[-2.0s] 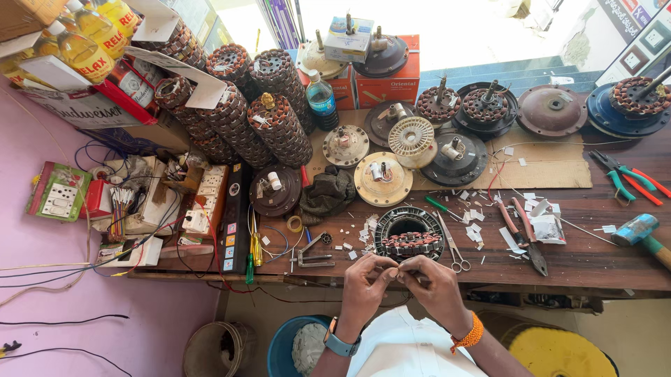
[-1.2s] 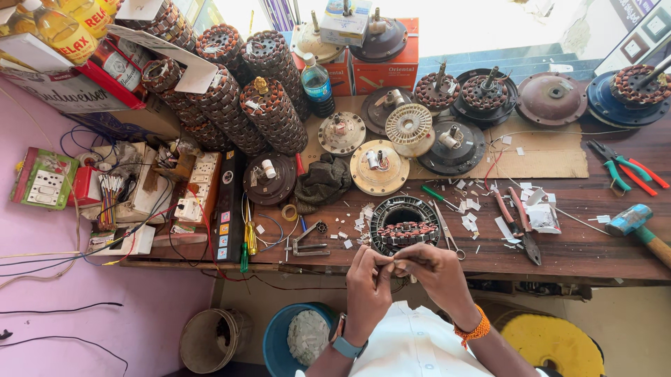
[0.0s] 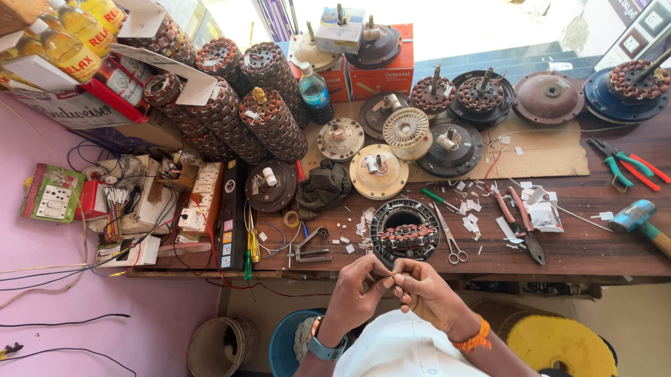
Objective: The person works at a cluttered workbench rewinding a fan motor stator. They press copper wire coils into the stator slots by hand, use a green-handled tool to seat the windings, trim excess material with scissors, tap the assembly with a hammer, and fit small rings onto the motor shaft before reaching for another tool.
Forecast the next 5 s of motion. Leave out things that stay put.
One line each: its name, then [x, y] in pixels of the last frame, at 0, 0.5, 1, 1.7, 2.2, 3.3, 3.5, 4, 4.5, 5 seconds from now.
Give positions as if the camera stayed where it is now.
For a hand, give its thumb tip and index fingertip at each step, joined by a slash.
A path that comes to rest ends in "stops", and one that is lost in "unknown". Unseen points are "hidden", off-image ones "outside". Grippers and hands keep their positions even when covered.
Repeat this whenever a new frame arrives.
small white insulation paper piece: [393, 278] [448, 269] [436, 254] [421, 235] [422, 232] [421, 235] [424, 237] [425, 240] [425, 218] [422, 221]
left hand: [394, 278]/[386, 277] [411, 268]/[413, 234] [413, 235]/[410, 192] [404, 237]/[395, 204] [393, 224]/[397, 215] [382, 307]/[380, 300] [327, 258]/[320, 260] [421, 233]/[419, 210] stops
right hand: [399, 274]/[398, 276] [454, 270]/[452, 265] [423, 241]/[424, 241] [423, 230]/[424, 227] [424, 229]/[426, 226] [423, 229]/[427, 229] [424, 231]/[427, 231] [425, 233]/[428, 231] [429, 217]/[430, 215] [429, 227]/[425, 221]

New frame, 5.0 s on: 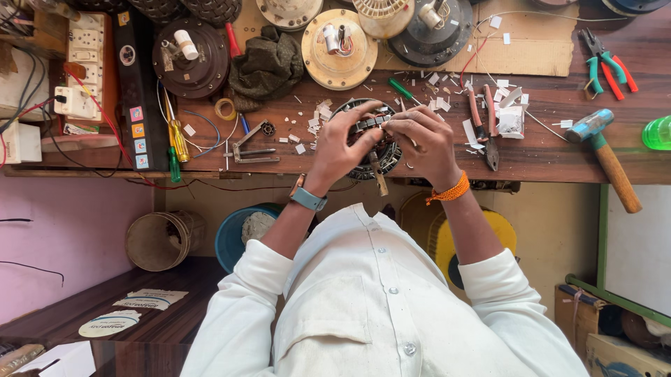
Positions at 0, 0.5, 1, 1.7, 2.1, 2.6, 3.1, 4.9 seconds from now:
copper-wound fan stator with shaft: [369, 128] [373, 134] [382, 134] [385, 142] [375, 157] [374, 155] [372, 156] [366, 151]
green-handled screwdriver: [404, 91] [404, 91] [404, 91] [404, 91] [404, 91] [404, 91] [404, 91] [479, 92]
small white insulation paper piece: [384, 121] [381, 128] [391, 126] [395, 140] [383, 165] [382, 163] [381, 166] hidden
left hand: [380, 135]/[378, 105] [378, 141]/[381, 122] [390, 137]/[392, 117] [382, 144]/[396, 126] [384, 175]/[380, 140] [383, 164]/[375, 142] [382, 165]/[373, 149] [368, 163]/[356, 146]
right hand: [390, 129]/[387, 123] [392, 140]/[391, 131] [401, 139]/[400, 133] [392, 142]/[399, 130] [381, 169]/[385, 143] [380, 164]/[387, 138] [380, 167]/[386, 145] [457, 85]/[461, 78]

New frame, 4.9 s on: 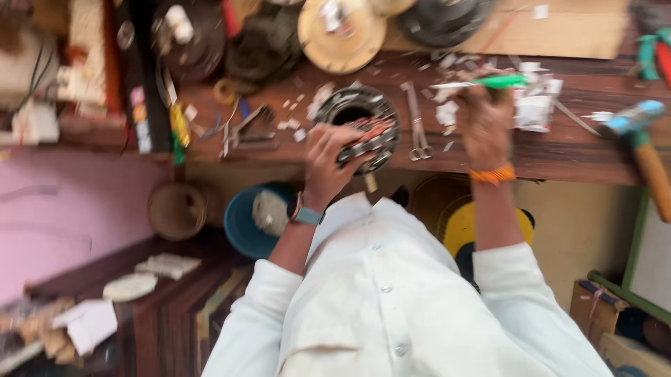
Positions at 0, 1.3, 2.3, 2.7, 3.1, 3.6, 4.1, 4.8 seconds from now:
copper-wound fan stator with shaft: [367, 140] [387, 132] [382, 137] [385, 134] [385, 132] stops
green-handled screwdriver: [493, 83] [427, 169] [440, 136] [431, 107] [436, 102] [443, 128] [432, 100] [429, 109]
left hand: [370, 153]/[356, 136] [396, 145]/[391, 122] [402, 145]/[389, 111] [406, 144]/[399, 117] [401, 143]/[393, 113] [385, 148]/[385, 114] [397, 145]/[397, 114] [394, 146]/[394, 116]
right hand: [471, 71]/[478, 63] [400, 161]/[407, 148] [419, 134]/[426, 119] [412, 117]/[418, 101] [414, 115]/[419, 100] [425, 127]/[428, 116] [413, 114]/[416, 99] [407, 115]/[410, 101]

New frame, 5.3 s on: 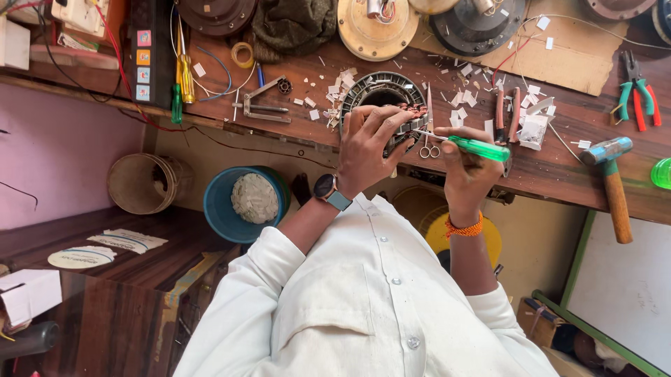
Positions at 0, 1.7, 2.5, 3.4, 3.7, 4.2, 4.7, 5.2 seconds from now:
green-handled screwdriver: [471, 146] [432, 151] [445, 138] [455, 151] [451, 148] [443, 162] [460, 145] [471, 133]
left hand: [410, 141]/[410, 111] [399, 135]/[400, 114] [391, 137]/[390, 113] [396, 143]/[404, 110] [401, 143]/[402, 110] [406, 137]/[409, 113] stops
right hand: [445, 142]/[451, 131] [418, 146]/[415, 136] [425, 130]/[429, 120] [440, 150]/[440, 135] [431, 147]/[432, 133] [417, 152]/[421, 142] [439, 146]/[436, 133] [451, 137]/[451, 120]

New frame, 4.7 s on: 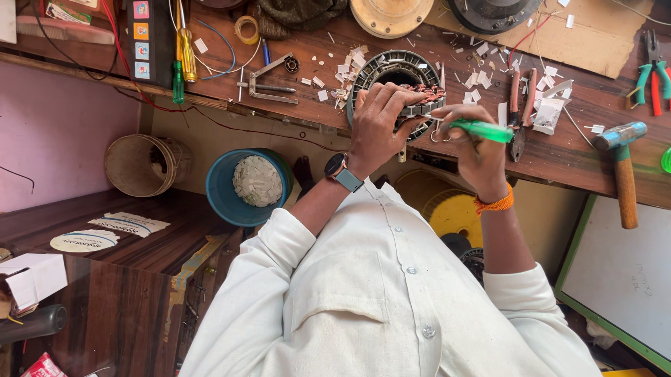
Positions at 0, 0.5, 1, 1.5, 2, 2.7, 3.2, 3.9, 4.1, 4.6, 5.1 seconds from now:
green-handled screwdriver: [474, 129] [486, 117] [473, 92] [481, 105] [466, 128] [446, 144] [473, 142] [472, 83] [468, 94] [474, 111] [459, 95]
left hand: [421, 119]/[424, 94] [421, 121]/[421, 94] [423, 121]/[431, 93] [414, 116]/[417, 83] [399, 118]/[417, 86] [414, 117]/[421, 88] [416, 122]/[425, 94] [417, 122]/[428, 94] [415, 121]/[426, 88] [411, 120]/[418, 86] [421, 121]/[424, 89]
right hand: [452, 129]/[448, 117] [465, 121]/[465, 103] [449, 100]/[444, 93] [456, 104]/[456, 91] [443, 128]/[446, 113] [422, 134]/[427, 123] [449, 135]/[452, 124] [449, 96]/[452, 78] [444, 98]/[448, 82] [451, 111]/[455, 96] [435, 96]/[435, 82]

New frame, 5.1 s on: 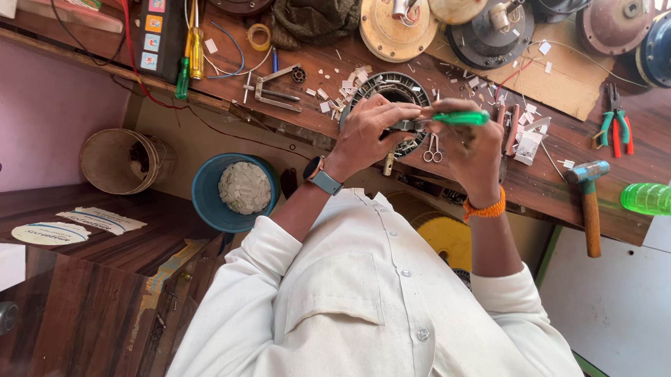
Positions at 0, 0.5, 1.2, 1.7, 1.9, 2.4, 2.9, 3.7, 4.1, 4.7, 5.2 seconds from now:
copper-wound fan stator with shaft: [398, 123] [403, 121] [403, 123] [406, 121] [404, 123] [397, 125] [385, 127] [387, 129] stops
green-handled screwdriver: [454, 118] [482, 132] [443, 165] [447, 160] [451, 157] [459, 165] [467, 141] [445, 130] [432, 136] [430, 159] [435, 157]
left hand: [416, 140]/[421, 110] [407, 137]/[413, 101] [407, 137]/[416, 113] [410, 137]/[421, 109] [405, 145]/[414, 99] [396, 137]/[404, 110] [379, 140]/[391, 118] [395, 147]/[411, 120] [388, 149]/[404, 123] [388, 147]/[402, 122] [393, 147]/[405, 123]
right hand: [432, 117]/[433, 105] [458, 130]/[463, 116] [423, 152]/[426, 141] [424, 152]/[428, 140] [429, 149]/[432, 137] [446, 157]/[442, 151] [445, 137]/[446, 126] [421, 131]/[422, 118] [416, 139]/[418, 128] [411, 155]/[416, 142] [415, 152]/[416, 142]

